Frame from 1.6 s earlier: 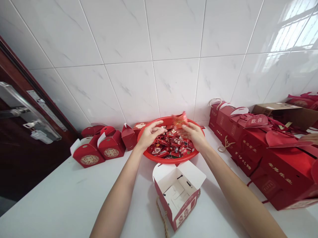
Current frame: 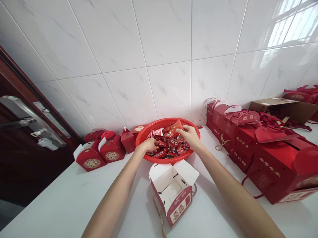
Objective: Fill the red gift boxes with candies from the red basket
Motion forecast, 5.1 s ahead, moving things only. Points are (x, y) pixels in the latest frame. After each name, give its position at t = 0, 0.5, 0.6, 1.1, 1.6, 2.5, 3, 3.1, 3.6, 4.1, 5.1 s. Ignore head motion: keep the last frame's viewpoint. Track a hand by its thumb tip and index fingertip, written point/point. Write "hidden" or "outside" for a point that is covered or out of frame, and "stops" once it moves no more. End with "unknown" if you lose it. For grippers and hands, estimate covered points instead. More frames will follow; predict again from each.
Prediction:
orange-red candy packet: (175, 127) (174, 128) (173, 128) (172, 130) (171, 131) (176, 131) (176, 142) (178, 145) (179, 147) (179, 147) (175, 142)
left hand: (153, 151)/(158, 150) (164, 133)/(166, 133) (163, 133)/(166, 133) (162, 134)/(163, 128) (162, 135)/(161, 128) (155, 139)/(157, 139) (159, 149)/(160, 144) (159, 148)/(160, 144) (161, 139)/(157, 144) (167, 145)/(165, 146) (166, 135)/(164, 129)
right hand: (176, 129)/(177, 132) (173, 131)/(174, 133) (173, 132)/(173, 134) (171, 134)/(172, 136) (171, 135)/(172, 137) (177, 132)/(180, 133) (176, 133)/(177, 133) (176, 134)/(176, 133) (175, 145)/(175, 142) (180, 146)/(173, 142) (171, 135)/(174, 133)

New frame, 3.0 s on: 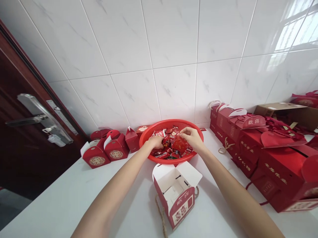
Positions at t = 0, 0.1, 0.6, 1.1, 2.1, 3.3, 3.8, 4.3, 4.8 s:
orange-red candy packet: (180, 144) (182, 147) (182, 149) (183, 149) (178, 144) (178, 142) (179, 142) (183, 146) (183, 150)
red candy packet with round white label: hidden hidden hidden hidden (165, 137) (168, 139) (166, 139) (166, 147) (166, 152)
left hand: (162, 150)/(163, 145) (162, 149)/(163, 145) (165, 141)/(161, 145) (171, 146)/(169, 147) (170, 136)/(168, 131) (169, 136)/(171, 134) (166, 137)/(167, 135) (164, 141)/(169, 137) (165, 146)/(172, 144)
right hand: (180, 135)/(181, 135) (180, 135)/(180, 135) (178, 147)/(178, 144) (183, 148)/(177, 144) (175, 137)/(178, 135) (172, 140)/(173, 134) (172, 142)/(169, 133) (173, 149)/(169, 137) (173, 152)/(171, 144)

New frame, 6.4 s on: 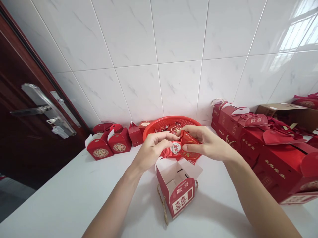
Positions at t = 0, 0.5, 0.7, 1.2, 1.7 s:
orange-red candy packet: (190, 147) (187, 144) (186, 144) (191, 136) (191, 135)
red candy packet with round white label: (172, 149) (173, 149) (173, 149) (173, 139) (174, 138)
left hand: (173, 142)/(179, 142) (181, 144)/(180, 137) (180, 143)/(180, 129) (176, 139)/(174, 130) (176, 140)/(172, 128)
right hand: (184, 148)/(180, 142) (182, 147)/(175, 133) (181, 147)/(175, 133) (185, 138)/(184, 126) (183, 137)/(182, 126)

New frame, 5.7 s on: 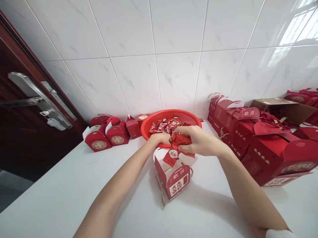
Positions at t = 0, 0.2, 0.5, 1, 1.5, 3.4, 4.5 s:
red gift box with rope handles: (173, 175) (173, 175) (173, 175) (173, 175) (173, 175) (170, 179) (169, 184)
orange-red candy packet: (182, 140) (181, 140) (180, 145) (170, 163) (168, 178) stops
red candy packet with round white label: (171, 157) (172, 157) (173, 163) (167, 169) (168, 175) hidden (160, 182)
right hand: (181, 147)/(183, 143) (181, 146)/(184, 142) (179, 151)/(179, 146) (169, 165)/(170, 162) (176, 119)/(177, 120) (172, 173)/(172, 178) (166, 183)/(169, 188)

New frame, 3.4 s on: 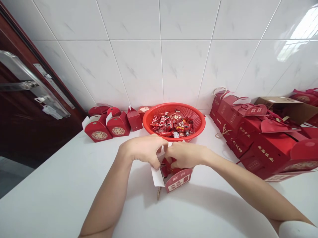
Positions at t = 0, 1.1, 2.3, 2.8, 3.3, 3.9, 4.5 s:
red candy packet with round white label: hidden (163, 174) (172, 145) (174, 145) (177, 146) (177, 155) (173, 171)
left hand: (157, 168)/(163, 157) (157, 170)/(165, 154) (169, 149)/(161, 154) (169, 147)/(163, 150) (168, 125)/(167, 129) (172, 139)/(168, 138) (172, 137)/(167, 137)
right hand: (175, 166)/(175, 170) (168, 176)/(171, 180) (178, 142)/(179, 143) (180, 142)/(178, 139) (184, 141)/(183, 140) (182, 149)/(181, 146) (181, 168)/(176, 159)

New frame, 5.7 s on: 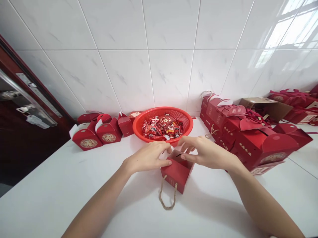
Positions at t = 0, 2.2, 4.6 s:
left hand: (170, 161)/(168, 158) (172, 153)/(175, 137) (164, 135)/(164, 138)
right hand: (182, 156)/(177, 153) (187, 152)/(186, 149) unknown

